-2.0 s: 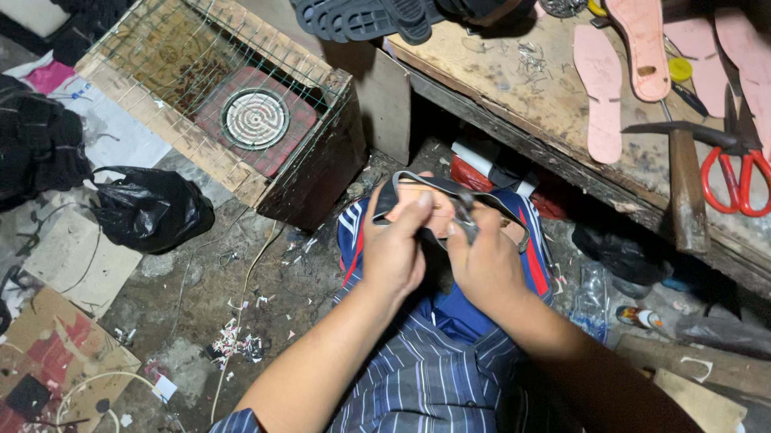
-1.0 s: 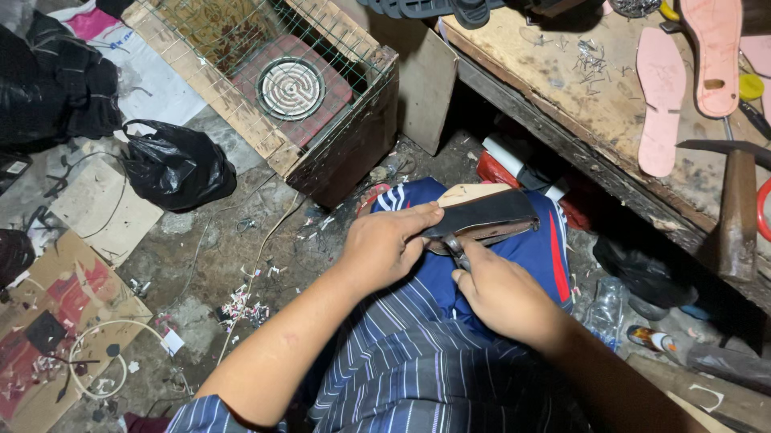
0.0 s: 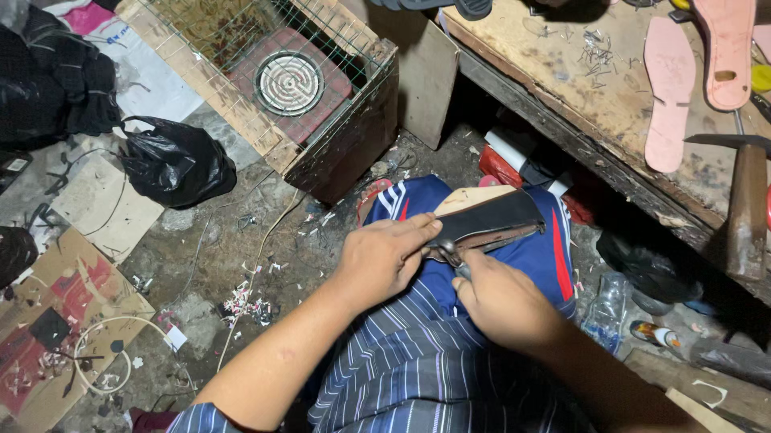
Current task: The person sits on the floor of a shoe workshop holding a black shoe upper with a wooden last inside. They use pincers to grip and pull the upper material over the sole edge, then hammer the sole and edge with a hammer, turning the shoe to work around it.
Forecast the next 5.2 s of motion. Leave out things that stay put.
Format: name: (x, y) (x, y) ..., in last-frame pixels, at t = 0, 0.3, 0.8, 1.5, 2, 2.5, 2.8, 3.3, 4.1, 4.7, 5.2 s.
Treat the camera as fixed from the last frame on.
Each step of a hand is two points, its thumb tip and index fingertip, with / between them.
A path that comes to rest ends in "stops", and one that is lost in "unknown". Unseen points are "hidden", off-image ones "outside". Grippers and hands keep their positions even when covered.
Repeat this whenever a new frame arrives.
black shoe upper on wooden last: (475, 220) (471, 225) (468, 218) (455, 222) (411, 213) (436, 204) (441, 187) (454, 203) (488, 210) (498, 233) (511, 238)
metal pincers with grey handles: (458, 263) (453, 267) (447, 252) (459, 252) (456, 271) (475, 251) (494, 243) (495, 220) (505, 229) (520, 273) (538, 265)
left hand: (423, 249)/(440, 223) (414, 253)/(432, 225) (431, 228)/(438, 210) (406, 248)/(410, 217) (410, 231)/(418, 183) (437, 220)/(435, 167) (442, 204)/(440, 160) (464, 209)/(468, 167) (475, 206)/(485, 179) (495, 243)/(506, 215) (508, 256)/(517, 219)
right hand: (456, 283)/(463, 265) (451, 287)/(464, 275) (448, 274)/(458, 256) (454, 272)/(466, 250) (470, 294)/(430, 247) (460, 245)/(457, 239) (486, 228)/(451, 231) (491, 247)/(501, 190) (499, 239)/(510, 212) (515, 306)/(501, 254) (536, 284)/(547, 263)

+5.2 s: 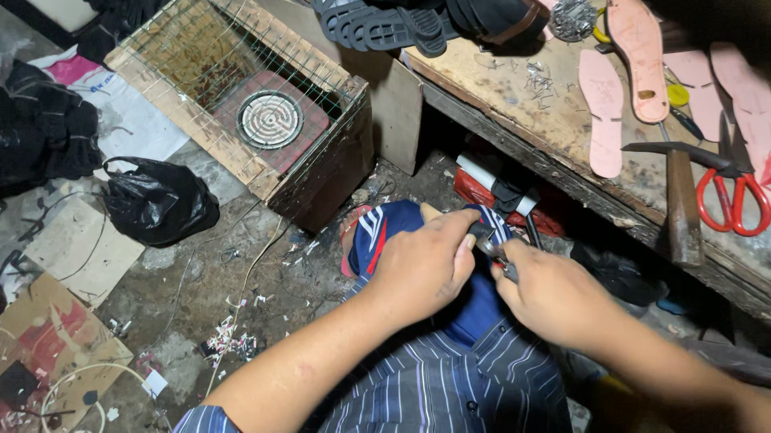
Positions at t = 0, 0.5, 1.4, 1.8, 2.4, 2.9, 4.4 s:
black shoe upper on wooden last: (470, 231) (454, 231) (455, 233) (441, 233) (441, 225) (439, 228) (430, 214)
metal pincers with grey handles: (501, 260) (469, 276) (466, 273) (465, 273) (447, 262) (454, 273) (441, 268)
left hand: (468, 246)/(473, 214) (451, 235)/(465, 210) (450, 239)/(461, 218) (431, 240)/(434, 218) (431, 229)/(442, 209) (429, 238)/(427, 215) (412, 210)/(418, 196)
right hand: (501, 277)/(509, 258) (449, 305)/(463, 283) (463, 297)/(479, 271) (456, 294)/(456, 256) (440, 282)/(457, 261) (448, 295)/(440, 282) (438, 276)/(418, 258)

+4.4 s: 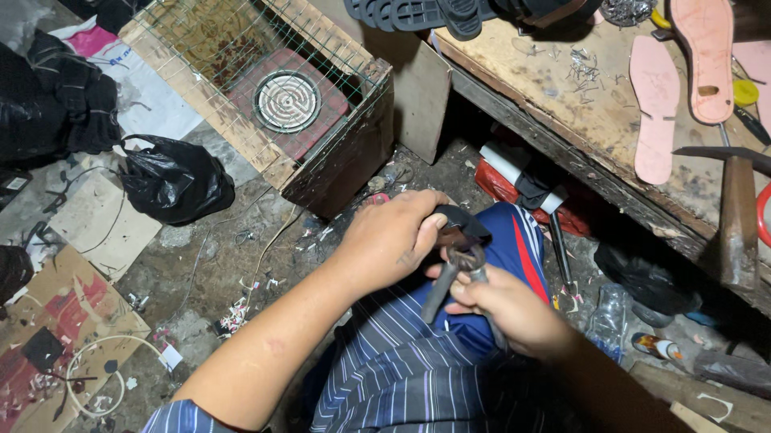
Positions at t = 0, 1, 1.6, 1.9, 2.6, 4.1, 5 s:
black shoe upper on wooden last: (458, 225) (467, 233) (460, 234) (449, 231) (447, 228) (442, 224) (437, 226)
metal pincers with grey handles: (464, 279) (484, 275) (457, 274) (456, 267) (449, 284) (440, 285) (436, 256)
left hand: (438, 220)/(445, 204) (457, 252)/(457, 225) (445, 252)/(451, 231) (433, 246)/(432, 225) (433, 230)/(423, 219) (427, 222)/(401, 216) (426, 237)/(396, 224)
right hand: (461, 288)/(439, 266) (483, 302)/(478, 275) (457, 284)/(463, 271) (453, 284)/(456, 262) (441, 272)/(424, 266) (435, 269)/(418, 265) (432, 262)/(441, 254)

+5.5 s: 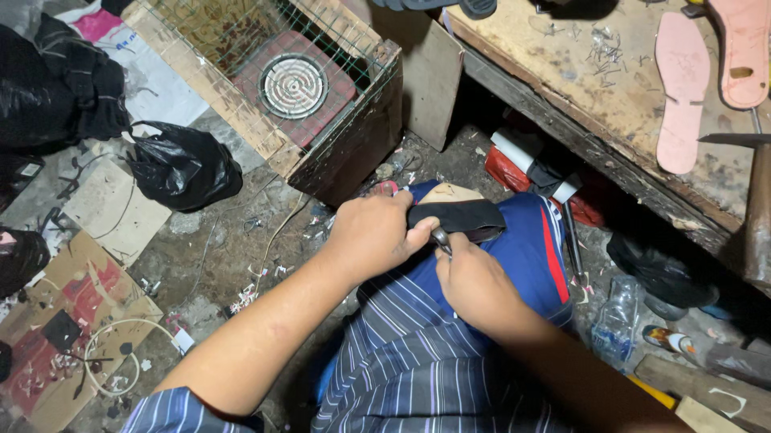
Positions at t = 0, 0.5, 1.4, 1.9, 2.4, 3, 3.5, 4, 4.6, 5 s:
black shoe upper on wooden last: (452, 214) (456, 215) (487, 254) (487, 241) (487, 243) (489, 244) (493, 257) (524, 260) (501, 250) (497, 258)
metal pincers with grey handles: (443, 244) (436, 252) (530, 334) (530, 334) (530, 334) (530, 334) (530, 334) (539, 344) (611, 295) (619, 295)
wooden-handled hammer: (760, 196) (760, 196) outside (664, 258) (562, 228) (551, 215) (767, 173) outside stops
left hand: (434, 228)/(403, 216) (441, 228)/(397, 234) (501, 187)/(498, 195) (484, 134)/(520, 179) (502, 130)/(527, 177) (501, 134)/(535, 171) (496, 220)/(503, 195) (560, 215)/(556, 191) (551, 279)/(602, 221) (559, 275)/(607, 233)
right hand: (441, 249)/(454, 246) (431, 270)/(437, 253) (722, 209)/outside (599, 293)/(595, 283) (553, 261)/(567, 251) (555, 231)/(559, 247) (737, 200)/outside (529, 358)/(533, 324) (599, 315)/(587, 268) (622, 320)/(626, 274)

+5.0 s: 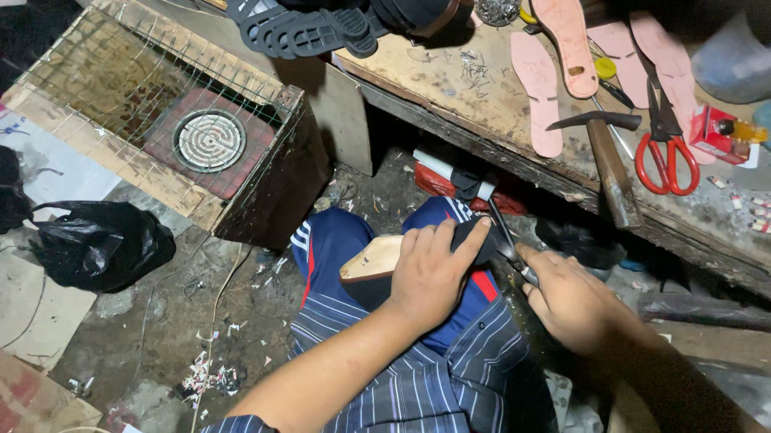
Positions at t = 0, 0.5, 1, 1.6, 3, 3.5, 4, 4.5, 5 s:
black shoe upper on wooden last: (410, 259) (418, 238) (414, 244) (402, 251) (406, 245) (403, 250) stops
metal pincers with grey handles: (520, 267) (511, 242) (489, 246) (469, 256) (486, 242) (483, 241) (486, 246) (488, 252) (491, 255)
left hand: (466, 261)/(488, 216) (463, 239)/(471, 198) (462, 248)/(474, 210) (455, 240)/(456, 210) (474, 231)/(464, 220) (471, 233)/(460, 226) (475, 234)/(462, 231) (476, 240)/(463, 235) (482, 244)/(469, 237)
right hand: (531, 289)/(526, 249) (493, 240)/(492, 237) (481, 258)/(488, 241) (471, 283)/(484, 268) (491, 259)/(496, 250) (490, 256)/(496, 248) (492, 260)/(497, 253) (489, 269)/(498, 259) (489, 267)/(497, 252)

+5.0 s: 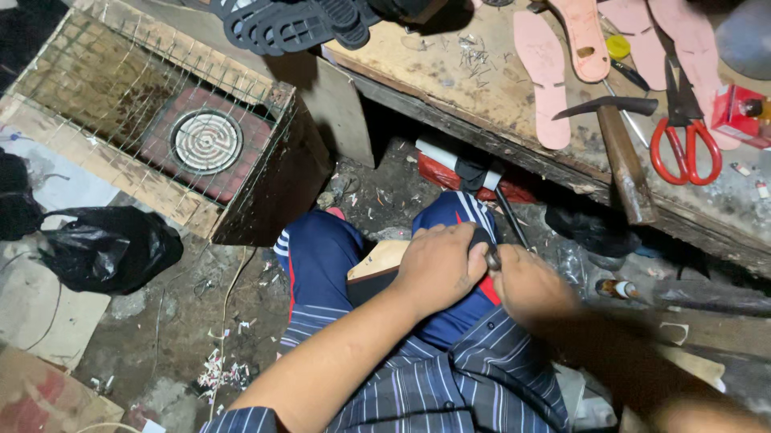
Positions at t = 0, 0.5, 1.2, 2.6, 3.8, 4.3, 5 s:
black shoe upper on wooden last: (401, 265) (402, 264) (404, 268) (428, 257) (433, 255) (437, 248) (400, 268)
metal pincers with grey handles: (494, 260) (493, 264) (508, 268) (495, 303) (493, 311) (491, 308) (591, 134)
wooden-handled hammer: (620, 154) (620, 154) (620, 154) (620, 154) (563, 258) (547, 308) (637, 115)
left hand: (483, 251)/(470, 243) (483, 257)/(470, 243) (484, 262)/(475, 245) (487, 250)/(483, 243) (481, 259)/(476, 245) (471, 244)/(466, 235) (387, 207)/(404, 204)
right hand: (492, 271)/(501, 255) (492, 278)/(501, 265) (499, 288)/(495, 273) (476, 326)/(500, 324) (556, 269)/(551, 288) (512, 323)/(502, 274) (612, 153)/(646, 133)

